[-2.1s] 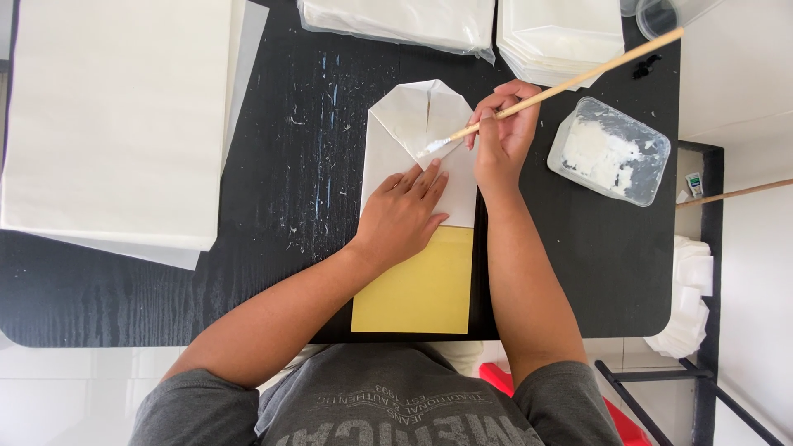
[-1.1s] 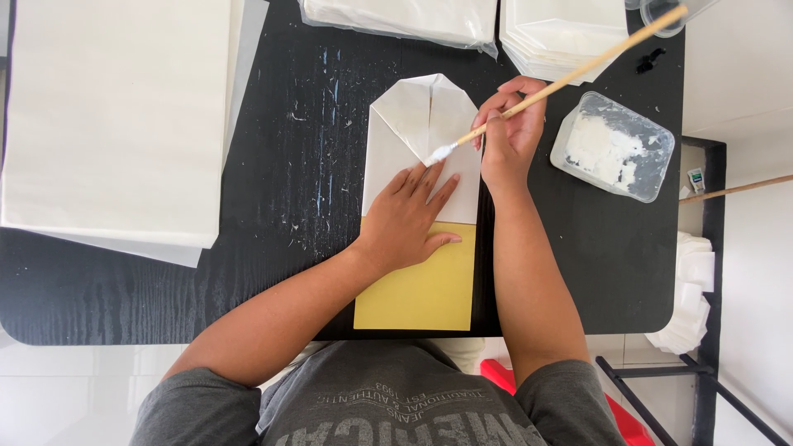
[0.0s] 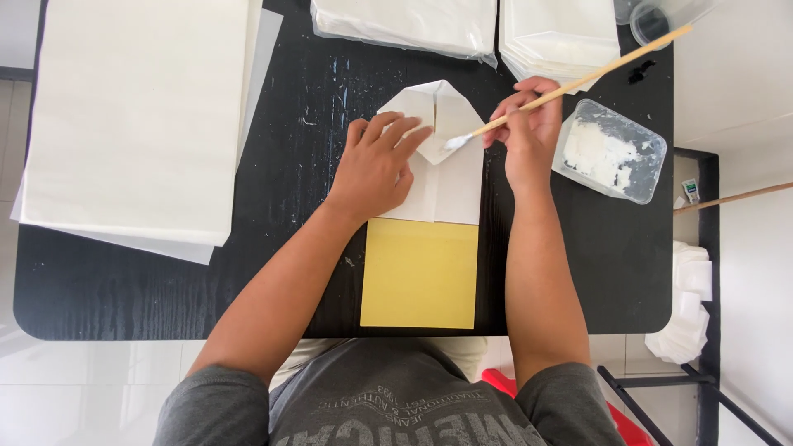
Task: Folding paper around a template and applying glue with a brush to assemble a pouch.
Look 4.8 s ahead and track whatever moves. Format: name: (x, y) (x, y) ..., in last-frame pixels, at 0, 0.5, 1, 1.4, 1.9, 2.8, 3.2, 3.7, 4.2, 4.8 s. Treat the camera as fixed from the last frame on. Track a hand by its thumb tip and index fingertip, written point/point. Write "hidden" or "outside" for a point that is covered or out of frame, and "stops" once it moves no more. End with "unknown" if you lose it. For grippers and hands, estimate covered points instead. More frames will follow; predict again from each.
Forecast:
long wooden glue brush: (569, 87) (553, 105) (578, 109) (592, 114) (581, 116) (585, 119) (581, 116) (617, 123) (669, 138) (637, 164)
left hand: (401, 158)/(428, 131) (411, 164)/(429, 154) (411, 162)/(428, 153) (412, 163)/(429, 153) (415, 163)/(429, 150) (386, 157)/(419, 128) stops
right hand: (509, 108)/(518, 90) (498, 128)/(505, 110) (512, 127)/(524, 111) (519, 124)/(533, 109) (511, 127)/(525, 114) (518, 128)/(533, 115) (512, 129)/(523, 114) (559, 113)/(562, 105) (685, 143)/(656, 124) (636, 160)/(651, 136)

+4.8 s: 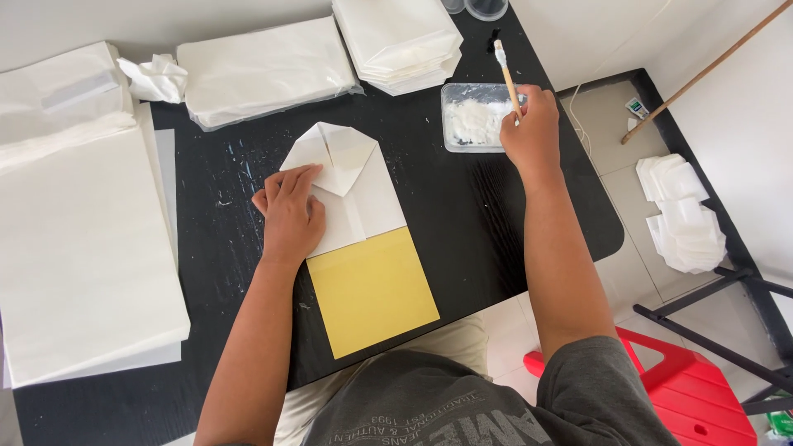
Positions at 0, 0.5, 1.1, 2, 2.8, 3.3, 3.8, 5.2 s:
left hand: (310, 200)/(321, 170) (321, 197)/(329, 166) (323, 183)/(324, 157) (330, 181)/(328, 163) (315, 200)/(314, 182) (307, 206)/(310, 189) (329, 200)/(322, 177) (318, 189)/(315, 181)
right hand: (514, 115)/(515, 91) (494, 101)/(509, 74) (351, 179)/(332, 151) (348, 178)/(345, 171) (345, 182)/(337, 161) (337, 180)/(329, 154) (341, 185)/(336, 152) (352, 174)/(340, 152)

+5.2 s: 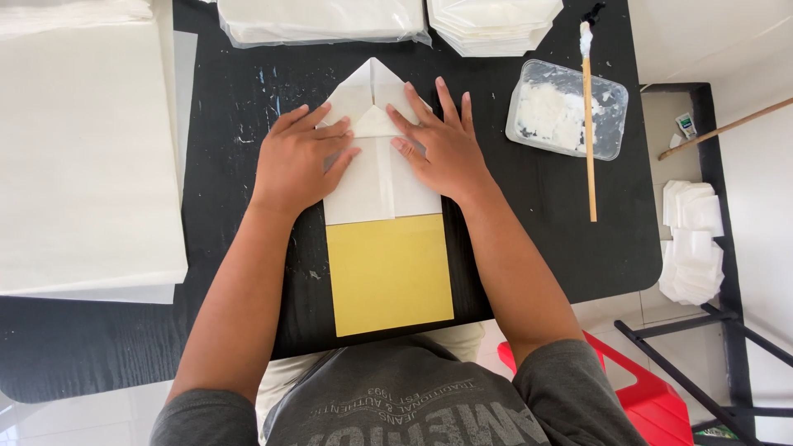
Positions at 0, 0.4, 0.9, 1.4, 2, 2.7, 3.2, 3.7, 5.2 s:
long wooden glue brush: (589, 121) (589, 121) (585, 114) (682, 116) (694, 79) (719, 103) (720, 111) (644, 90) (472, 125)
folded white paper pouch: (379, 147) (379, 146) (383, 144) (384, 146) (385, 146) (383, 148) (385, 157) (389, 176) (386, 172)
yellow card template: (389, 274) (389, 274) (389, 274) (389, 274) (389, 274) (389, 272) (393, 278) (400, 300) (402, 300)
left hand: (353, 148)/(351, 138) (388, 172)/(388, 119) (382, 166)/(385, 120) (381, 162)/(387, 123) (369, 139)/(374, 117) (355, 123)/(341, 81) (363, 136)/(350, 99) (364, 148)/(360, 118) (427, 181)/(410, 126)
right hand: (396, 140)/(386, 109) (482, 93)/(485, 100) (575, 127)/(559, 135) (669, 91)/(661, 85) (666, 74)/(650, 73) (729, 89)/(704, 90) (736, 96)/(724, 89) (641, 74)/(652, 69) (407, 114)/(420, 92)

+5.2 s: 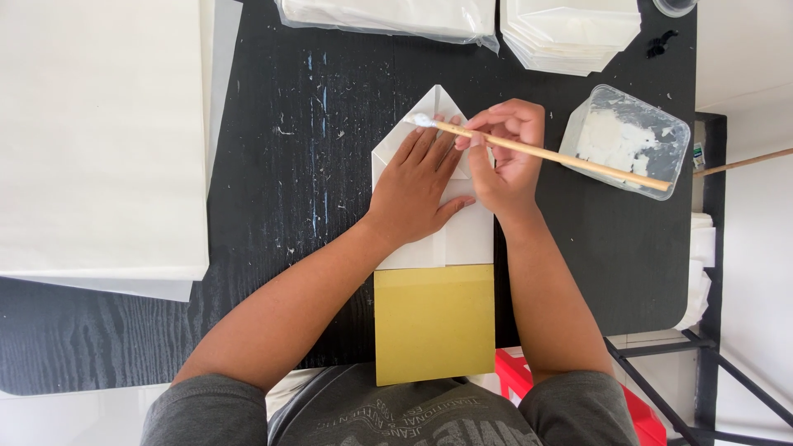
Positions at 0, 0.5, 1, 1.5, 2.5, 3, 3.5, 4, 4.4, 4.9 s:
long wooden glue brush: (540, 152) (561, 144) (541, 149) (545, 150) (550, 158) (555, 154) (568, 158) (567, 128) (551, 139) (570, 144)
left hand: (478, 202)/(464, 140) (478, 201)/(465, 137) (477, 202)/(464, 140) (477, 202)/(465, 139) (478, 202)/(465, 139) (478, 202)/(465, 138) (466, 182)/(462, 139) stops
right hand: (474, 133)/(496, 113) (502, 118)/(524, 102) (477, 129)/(500, 111) (493, 118)/(513, 107) (496, 126)/(516, 108) (499, 124)/(518, 104) (506, 131)/(526, 110) (502, 108)/(524, 100) (490, 116)/(512, 106) (507, 113)/(532, 99)

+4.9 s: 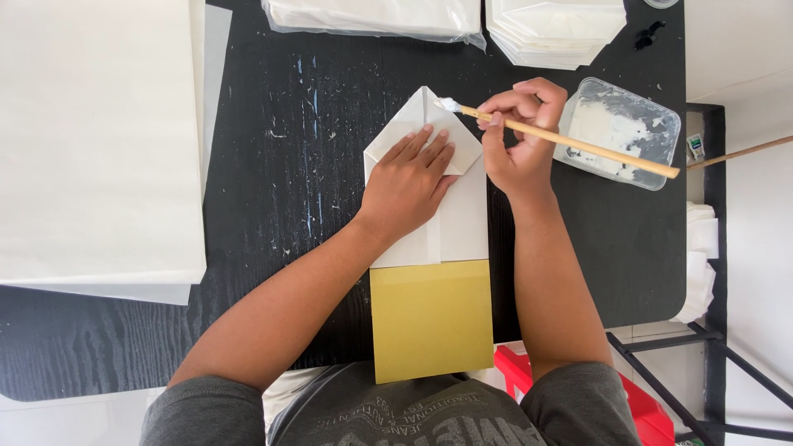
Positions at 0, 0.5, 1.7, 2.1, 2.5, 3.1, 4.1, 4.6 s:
long wooden glue brush: (555, 138) (578, 119) (620, 139) (641, 101) (716, 139) (639, 155) (647, 168) (647, 168)
folded white paper pouch: (426, 185) (427, 185) (429, 188) (431, 193) (432, 192) (444, 203) (427, 195) (431, 198)
left hand: (456, 174)/(450, 146) (455, 176)/(450, 146) (456, 182)/(454, 148) (458, 184)/(455, 150) (455, 183)/(455, 147) (439, 167)/(443, 151) (432, 133)/(445, 74) (432, 149)/(456, 100)
right hand: (493, 109)/(516, 95) (508, 100)/(522, 90) (573, 116)/(575, 104) (631, 142)/(644, 69) (714, 140)/(763, 98) (633, 150)/(667, 126) (436, 180)/(458, 156) (429, 176)/(460, 122)

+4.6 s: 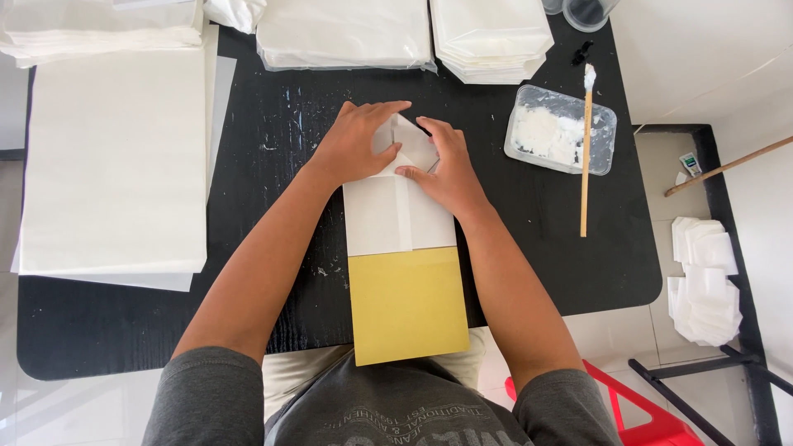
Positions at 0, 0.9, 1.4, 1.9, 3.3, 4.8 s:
folded white paper pouch: (398, 188) (397, 189) (398, 191) (397, 191) (398, 193) (394, 211)
yellow card template: (408, 305) (408, 305) (408, 305) (408, 305) (408, 305) (392, 331)
left hand: (394, 146)/(409, 103) (404, 144)/(410, 104) (389, 179)/(388, 152) (381, 173)/(372, 143) (382, 176)/(385, 150) (378, 165)/(363, 119)
right hand: (395, 170)/(417, 123) (396, 171)/(412, 122) (398, 170)/(397, 153) (398, 168)/(402, 143) (398, 172)/(395, 155) (409, 153)/(434, 134)

